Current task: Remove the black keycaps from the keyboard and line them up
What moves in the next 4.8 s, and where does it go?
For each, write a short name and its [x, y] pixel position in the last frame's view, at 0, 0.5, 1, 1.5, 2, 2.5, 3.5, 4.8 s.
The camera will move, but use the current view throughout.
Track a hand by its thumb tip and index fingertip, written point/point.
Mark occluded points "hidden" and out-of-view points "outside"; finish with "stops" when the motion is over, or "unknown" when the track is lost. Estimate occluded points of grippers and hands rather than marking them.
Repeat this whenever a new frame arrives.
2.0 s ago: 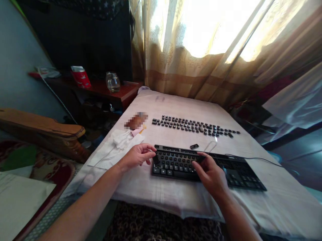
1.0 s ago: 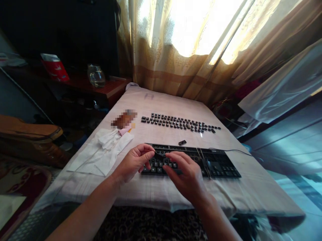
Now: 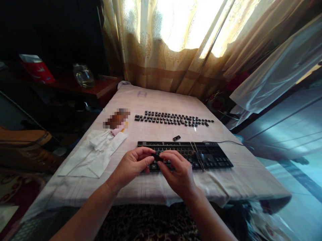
long black keycap: [157, 157] [157, 157] [155, 158] [150, 153] [145, 153] [151, 152] [162, 156] [165, 158]
left hand: [157, 158]/[155, 153] [156, 160]/[154, 154] [156, 161]/[153, 154] [152, 156]/[150, 152] [142, 156]/[141, 151] [137, 159]/[138, 160] [136, 161]/[137, 161] [136, 161]/[139, 162]
right hand: [161, 161]/[159, 158] [161, 160]/[159, 157] [160, 160]/[156, 160] [154, 155]/[151, 155] [149, 156]/[148, 156] [154, 154]/[154, 155] [166, 156]/[164, 157] [169, 159]/[166, 160]

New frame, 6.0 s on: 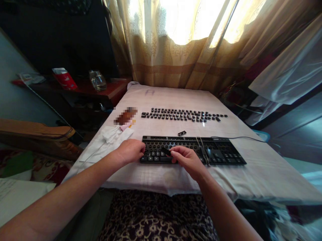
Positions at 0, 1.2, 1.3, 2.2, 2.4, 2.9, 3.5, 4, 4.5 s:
long black keycap: [166, 151] [166, 152] [165, 151] [145, 154] [145, 155] [145, 153] [145, 149] [146, 153] [146, 154]
left hand: [141, 154]/[142, 155] [141, 152]/[142, 154] [139, 149]/[140, 151] [136, 153]/[138, 149] [141, 156]/[143, 153] [141, 155]/[143, 152] [144, 150]/[147, 146] [143, 154]/[146, 151] [142, 155]/[147, 152]
right hand: [170, 152]/[169, 153] [169, 152]/[168, 153] [168, 152]/[167, 153] [150, 156]/[147, 155] [151, 155]/[146, 156] [150, 155]/[146, 152] [146, 154]/[141, 146] [149, 155]/[147, 152] [151, 156]/[148, 154]

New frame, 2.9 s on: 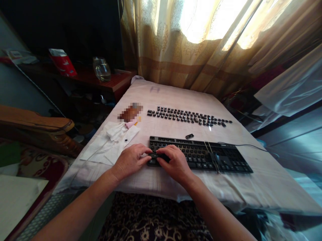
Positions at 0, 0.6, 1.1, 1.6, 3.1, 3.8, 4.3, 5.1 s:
left hand: [149, 157]/[151, 154] [155, 153]/[157, 148] [152, 156]/[155, 153] [150, 157]/[154, 154] [148, 157]/[154, 155] [142, 157]/[153, 158] [142, 157]/[152, 156] [141, 153]/[147, 151]
right hand: [159, 158]/[155, 154] [158, 157]/[152, 148] [158, 158]/[156, 154] stops

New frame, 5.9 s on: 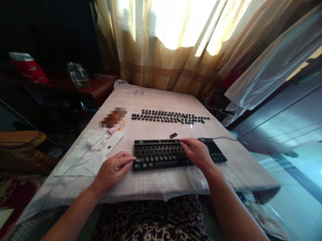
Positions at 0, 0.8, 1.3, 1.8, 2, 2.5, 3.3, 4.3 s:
wire keycap puller with black handle: [196, 153] [200, 153] [177, 137] [181, 128] [182, 127] [165, 132] [169, 130] [151, 140]
left hand: [130, 162]/[136, 160] [130, 161]/[136, 158] [137, 173]/[136, 150] [137, 164]/[139, 143] [139, 161]/[141, 141] [144, 162]/[142, 140] [111, 147]/[110, 151] [132, 133]/[134, 133]
right hand: [182, 143]/[179, 142] [195, 145]/[194, 143] [176, 131]/[177, 129] [185, 122]/[186, 122] [185, 119]/[187, 119] [161, 134]/[162, 126] [162, 133]/[164, 131] [148, 147]/[145, 141]

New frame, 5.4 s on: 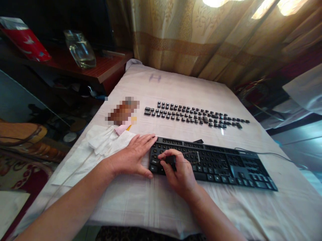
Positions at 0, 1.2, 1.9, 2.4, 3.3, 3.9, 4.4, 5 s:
wire keycap puller with black handle: [171, 159] [187, 155] [200, 152] [188, 153] [175, 159] [174, 160] [177, 158] [188, 153]
long black keycap: [155, 161] [148, 128] [148, 121] [146, 118] stops
left hand: [150, 177]/[159, 139] [146, 129]/[148, 128] [145, 122]/[146, 120] [143, 120]/[144, 116] [139, 138]/[142, 136] [139, 139]/[142, 138] [155, 179]/[161, 141] [156, 175]/[162, 143]
right hand: [165, 161]/[165, 156] [179, 155]/[182, 147] [189, 153]/[195, 145] [180, 155]/[182, 147] [172, 162]/[168, 162] [169, 162]/[167, 164] [170, 160]/[168, 160] [177, 154]/[177, 154]

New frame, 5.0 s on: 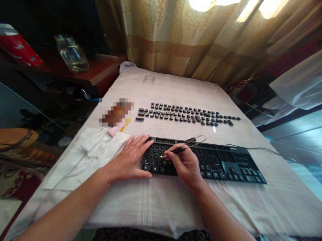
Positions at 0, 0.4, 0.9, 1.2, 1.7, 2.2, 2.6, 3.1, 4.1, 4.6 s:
wire keycap puller with black handle: [179, 151] [175, 153] [173, 156] [174, 152] [189, 145] [185, 147] [184, 150] [184, 150] [182, 150] [166, 154]
small square black keycap: [157, 163] [157, 163] [157, 157] [155, 159] [147, 140] [154, 123] [150, 121] [146, 119] stops
left hand: [150, 175]/[155, 143] [160, 166]/[160, 158] [155, 160]/[156, 156] [157, 161]/[155, 158] [147, 143]/[148, 138] [153, 125]/[156, 122] [148, 123]/[151, 121] [145, 121]/[146, 120] [137, 121]/[139, 119] [133, 122]/[136, 119]
right hand: [168, 153]/[169, 153] [166, 155]/[165, 156] [165, 156]/[164, 155] [167, 153]/[165, 152] [179, 145]/[178, 145] [177, 148]/[174, 148] [177, 150]/[174, 149] [176, 151]/[174, 150] [175, 150]/[172, 150] [160, 159]/[157, 155]

